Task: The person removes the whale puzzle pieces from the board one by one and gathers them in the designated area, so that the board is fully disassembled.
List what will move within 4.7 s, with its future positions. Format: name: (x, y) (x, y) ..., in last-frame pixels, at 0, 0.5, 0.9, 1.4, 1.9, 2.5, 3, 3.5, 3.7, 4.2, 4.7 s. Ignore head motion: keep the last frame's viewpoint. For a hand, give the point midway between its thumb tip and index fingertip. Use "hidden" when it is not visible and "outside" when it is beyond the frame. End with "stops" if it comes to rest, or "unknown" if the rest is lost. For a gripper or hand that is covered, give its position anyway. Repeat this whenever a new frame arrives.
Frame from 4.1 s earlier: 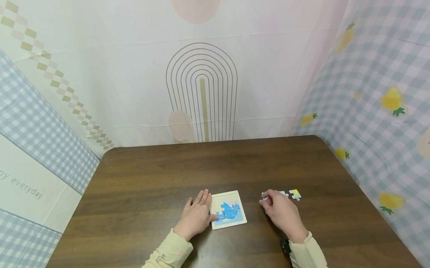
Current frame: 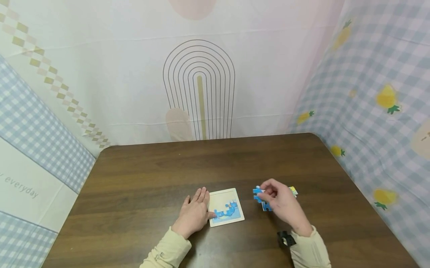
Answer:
blue whale-body puzzle piece: (258, 194) (284, 200) (283, 203) (282, 206) stops
right hand: (260, 192) (286, 196) (286, 201) (285, 205) (284, 205) (285, 205) (284, 205) (283, 205) (281, 201) (253, 200) (235, 201)

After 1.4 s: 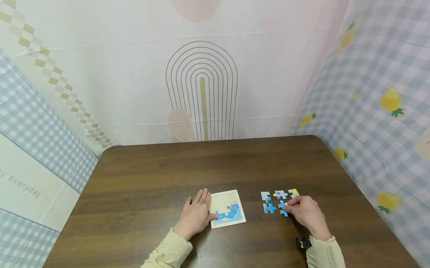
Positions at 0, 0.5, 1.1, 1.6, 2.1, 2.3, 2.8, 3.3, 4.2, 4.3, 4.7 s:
right hand: (287, 207) (286, 207) (286, 207) (286, 208) (285, 207) (282, 204) (255, 202) (237, 202) (236, 206) stops

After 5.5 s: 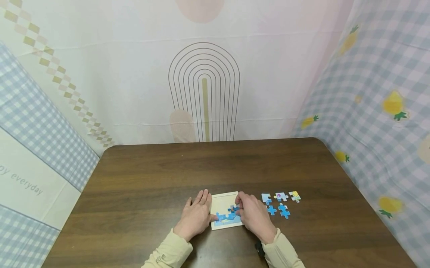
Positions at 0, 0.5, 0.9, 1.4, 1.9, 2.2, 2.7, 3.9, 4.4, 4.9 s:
light blue whale-tail edge puzzle piece: (234, 208) (234, 208) (262, 200) (295, 206) (299, 208) (300, 208) (299, 208) hidden (300, 209) (300, 209)
right hand: (238, 208) (238, 206) (266, 197) (299, 200) (301, 205) (303, 206) (302, 206) (282, 203) (247, 203) (231, 205)

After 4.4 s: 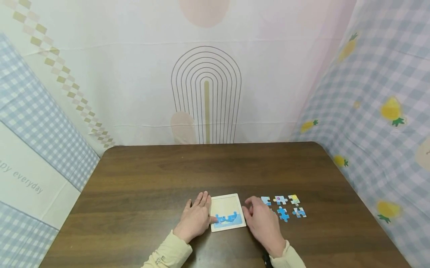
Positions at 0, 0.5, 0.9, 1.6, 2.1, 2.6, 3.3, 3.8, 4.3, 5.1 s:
blue corner puzzle piece: (219, 221) (219, 221) (219, 221) (219, 220) (219, 220) (219, 220) (220, 220) (219, 220) (221, 222) (271, 225)
right hand: (246, 205) (231, 207) (225, 211) (225, 216) (221, 219) (219, 220) (221, 222) (221, 221) (224, 222) (273, 222)

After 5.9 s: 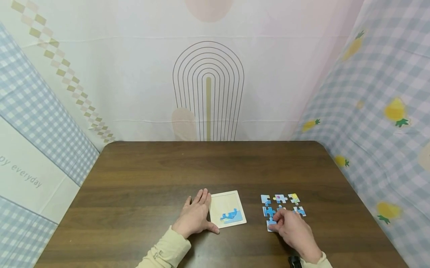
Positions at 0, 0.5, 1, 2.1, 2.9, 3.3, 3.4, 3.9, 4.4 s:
right hand: (272, 225) (272, 224) (272, 226) (231, 213) (227, 219) stops

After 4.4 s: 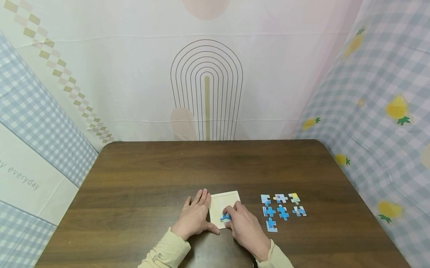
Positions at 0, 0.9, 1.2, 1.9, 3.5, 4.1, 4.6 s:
blue whale-belly edge puzzle piece: (226, 218) (226, 218) (227, 218) (227, 225) (288, 225) stops
right hand: (226, 219) (226, 218) (226, 219) (228, 226) (291, 223) (290, 224) (291, 219)

